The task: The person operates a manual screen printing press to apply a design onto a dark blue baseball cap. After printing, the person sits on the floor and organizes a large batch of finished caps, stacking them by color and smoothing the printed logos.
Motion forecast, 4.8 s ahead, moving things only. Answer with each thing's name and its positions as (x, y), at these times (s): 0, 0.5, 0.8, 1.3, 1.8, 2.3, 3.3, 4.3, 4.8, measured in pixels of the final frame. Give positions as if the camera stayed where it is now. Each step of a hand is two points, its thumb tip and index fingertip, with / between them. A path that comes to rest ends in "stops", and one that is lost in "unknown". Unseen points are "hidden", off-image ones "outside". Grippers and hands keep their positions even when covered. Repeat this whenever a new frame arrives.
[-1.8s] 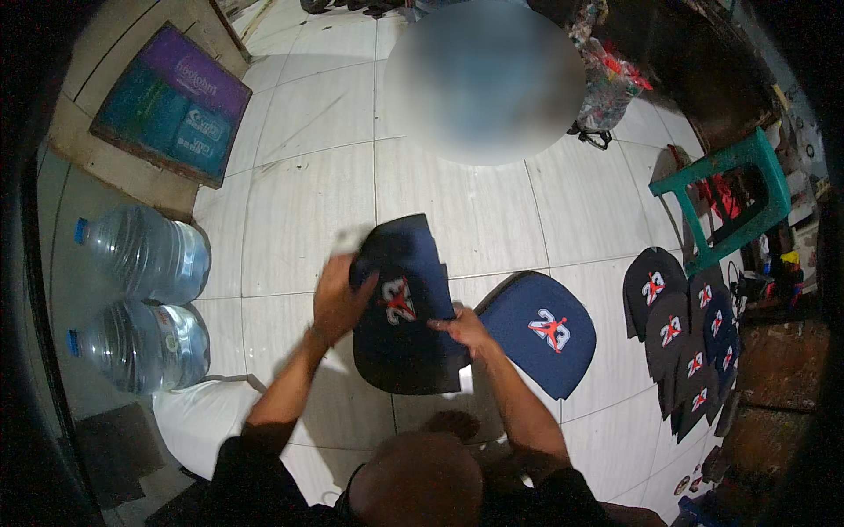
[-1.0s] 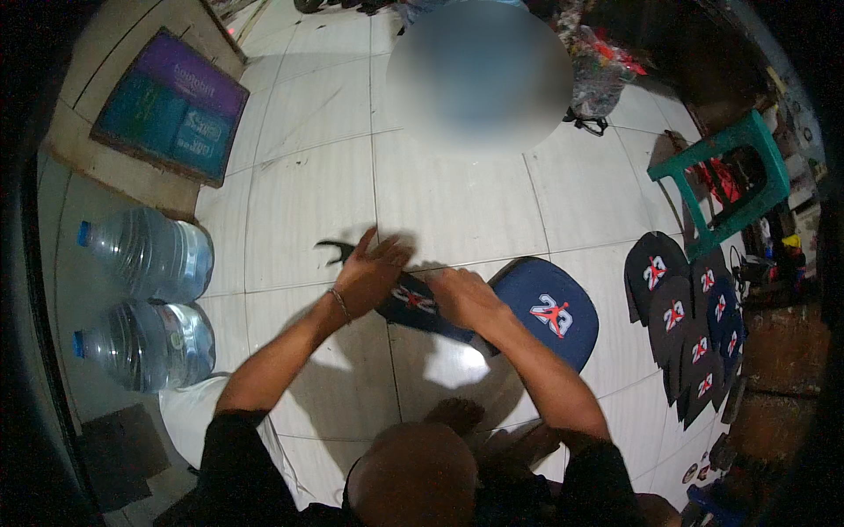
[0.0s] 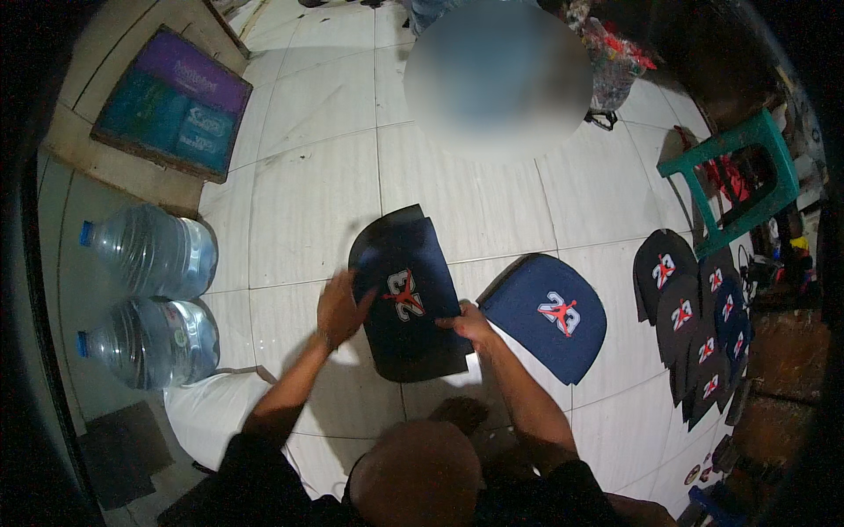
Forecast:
stack of dark navy cap panels: (405, 296) (400, 305) (387, 261) (398, 275) (414, 299) (486, 288) (540, 314) (551, 279) (548, 286)
left hand: (362, 301)/(342, 285) (394, 324)/(394, 313) (417, 307)/(400, 286) (424, 319)/(387, 293) (442, 318)/(395, 284) (434, 308)/(411, 276) (512, 297)/(501, 275) (517, 274)/(519, 256) (525, 271)/(526, 253)
right hand: (429, 323)/(430, 315) (430, 346)/(434, 316) (417, 339)/(435, 289) (442, 272)/(446, 206) (411, 297)/(410, 252) (536, 275)/(537, 274) (576, 336)/(583, 344) (580, 316)/(594, 307) (578, 318)/(585, 310)

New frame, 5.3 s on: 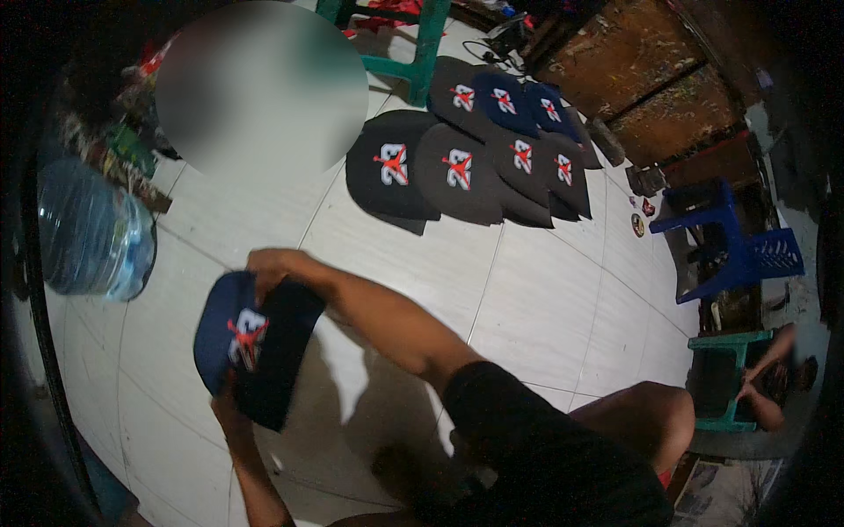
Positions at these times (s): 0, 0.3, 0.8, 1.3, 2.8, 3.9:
stack of dark navy cap panels: (253, 343) (268, 348) (285, 332) stops
gray cap panel stack: (564, 173) (564, 173) (553, 178) (547, 182) (566, 231) (573, 240)
left hand: (233, 369)/(239, 368) (258, 384)/(263, 384) (178, 287)/(156, 273) (476, 182)/(470, 165) (539, 215)/(534, 191) (543, 225)/(529, 198)
right hand: (262, 302)/(267, 286) (340, 261)/(331, 250) (566, 192)/(584, 198) (558, 195)/(565, 194) (577, 241)/(575, 236) (590, 242)/(583, 239)

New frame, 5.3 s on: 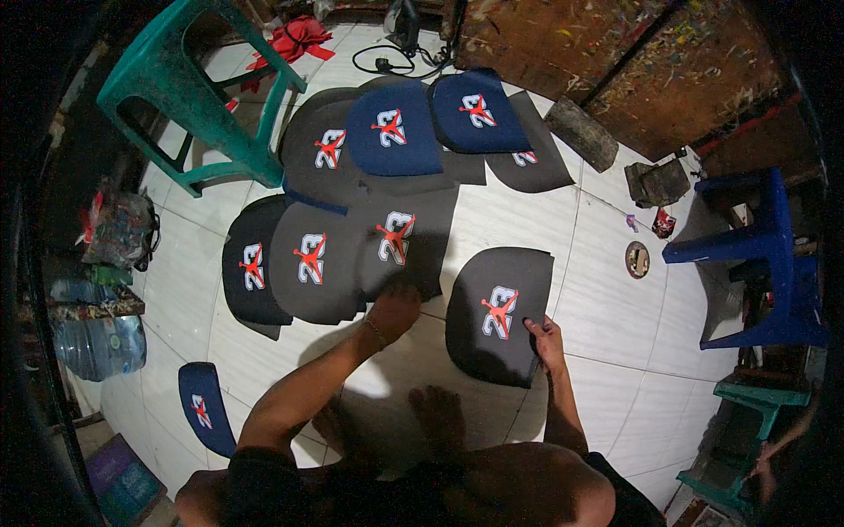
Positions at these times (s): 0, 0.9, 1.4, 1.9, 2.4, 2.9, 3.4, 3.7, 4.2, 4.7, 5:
gray cap panel stack: (498, 315) (430, 291) (455, 277) (425, 300) (425, 303) (406, 301) (404, 312) (381, 307) (380, 274) (405, 275) (462, 296)
gray cap panel: (313, 261) (314, 256) (384, 291) hidden hidden hidden hidden hidden hidden hidden hidden
black cap panel: (251, 266) (251, 266) (251, 266) (256, 270) (341, 268) hidden hidden hidden hidden hidden hidden
left hand: (410, 309)/(412, 297) (362, 269)/(342, 255) (419, 310)/(414, 309) (299, 284)/(276, 271) (379, 305)/(368, 307) (358, 303)/(335, 296) (364, 302)/(364, 291) (353, 302)/(359, 293) (356, 267)/(349, 246) (371, 271)/(367, 261) (438, 328)/(430, 317)
right hand: (527, 320)/(526, 311) (458, 298)/(461, 287) (462, 292)/(459, 286) (447, 298)/(448, 288) (446, 298)/(444, 293) (430, 302)/(432, 289) (454, 333)/(453, 319) (420, 260)/(411, 227) (430, 261)/(426, 238) (456, 254)/(449, 233) (498, 201)/(502, 194)

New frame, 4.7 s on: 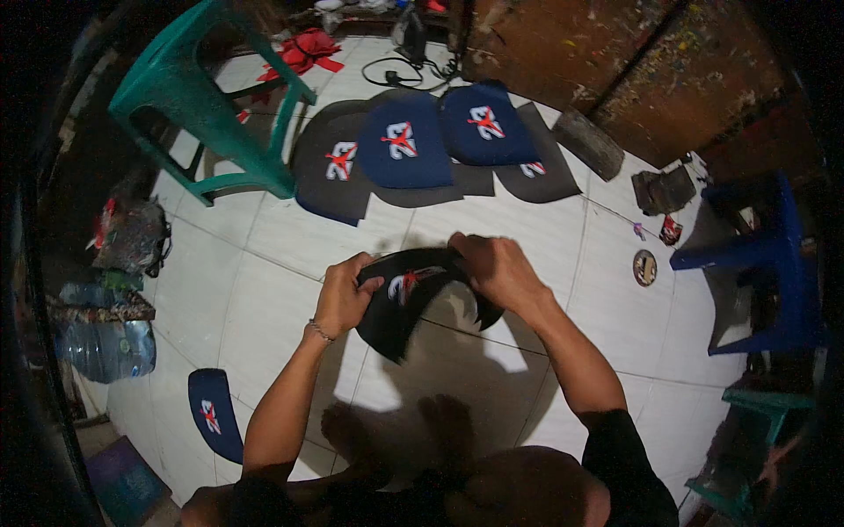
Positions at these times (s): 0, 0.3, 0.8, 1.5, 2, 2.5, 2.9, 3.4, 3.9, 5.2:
gray cap panel stack: (415, 286) (471, 305) (472, 316) stops
navy cap panel: (485, 123) (485, 123) (485, 123) (492, 163) (534, 192) (544, 206) (525, 198) (521, 184) hidden hidden
navy cap panel: (401, 141) (401, 141) (401, 141) (401, 141) (401, 141) (401, 141) (401, 141) (395, 135) (466, 164) hidden
gray cap panel: (334, 161) (334, 161) (334, 161) (334, 161) (334, 161) (334, 161) (334, 161) (334, 161) (334, 161) (437, 205)
gray cap panel: hidden hidden (450, 85) (450, 85) (450, 85) (449, 109) (453, 113) (465, 153) hidden hidden
left hand: (381, 281)/(376, 272) (447, 337)/(439, 326) (445, 211)/(438, 181) (480, 219)/(488, 212) (461, 210)/(457, 180) (461, 198)/(465, 184) (478, 187)/(480, 177) (424, 191)/(420, 171) (478, 235)/(474, 209) (413, 234)/(411, 201)
right hand: (466, 265)/(459, 244) (505, 211)/(509, 203) (549, 179)/(568, 175) (555, 154)/(537, 164) (563, 216)/(563, 214) (571, 231)/(569, 228) (551, 209)/(548, 214) (508, 201)/(511, 198) (492, 179)/(490, 183) (487, 199)/(487, 192)

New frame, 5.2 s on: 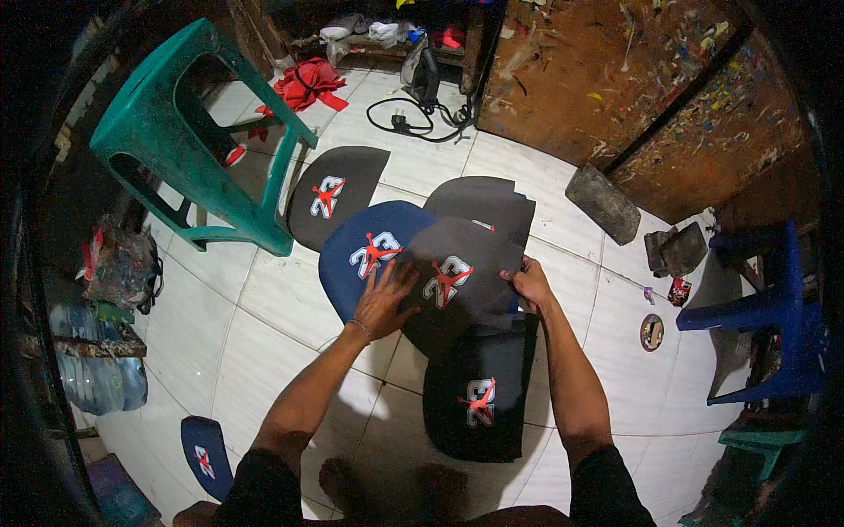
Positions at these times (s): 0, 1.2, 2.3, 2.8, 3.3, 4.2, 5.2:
gray cap panel stack: (477, 397) (477, 397) (477, 397) (476, 393) (472, 393) (495, 365) (477, 314)
gray cap panel: (448, 281) (471, 242) (475, 347) hidden hidden hidden hidden
left hand: (421, 304)/(420, 269) (426, 250)/(401, 231) (388, 323)/(420, 323) (440, 407)/(418, 386) (435, 405)/(416, 387) (459, 354)/(457, 343) (424, 344)/(436, 331)
right hand: (500, 270)/(500, 260) (495, 265)/(497, 255) (512, 348)/(518, 323) (505, 405)/(528, 391) (500, 388)/(522, 380) (534, 372)/(537, 356) (540, 368)/(538, 349)

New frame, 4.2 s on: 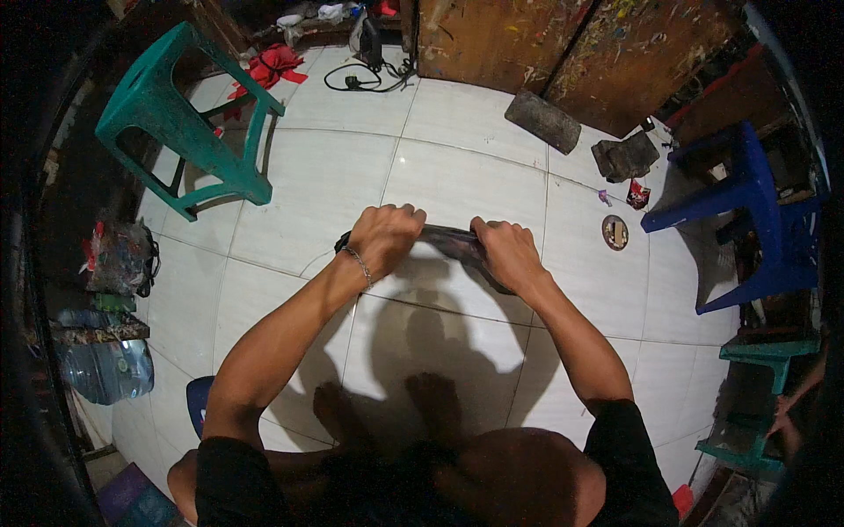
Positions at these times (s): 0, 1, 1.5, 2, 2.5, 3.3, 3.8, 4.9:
gray cap panel stack: (446, 242) (424, 203) (426, 272) (430, 280) (426, 267) (442, 235) (430, 263) (431, 272)
left hand: (410, 233)/(407, 224) (383, 236)/(391, 223) (398, 268)/(393, 236) (406, 256)/(402, 222) (403, 244)/(406, 231) (411, 243)/(417, 234) (410, 289)/(415, 290) (419, 287)/(412, 276)
right hand: (484, 247)/(484, 233) (491, 246)/(484, 227) (468, 269)/(475, 237) (454, 257)/(462, 236) (463, 245)/(458, 233) (483, 232)/(471, 217) (472, 269)/(483, 266) (461, 318)/(467, 287)

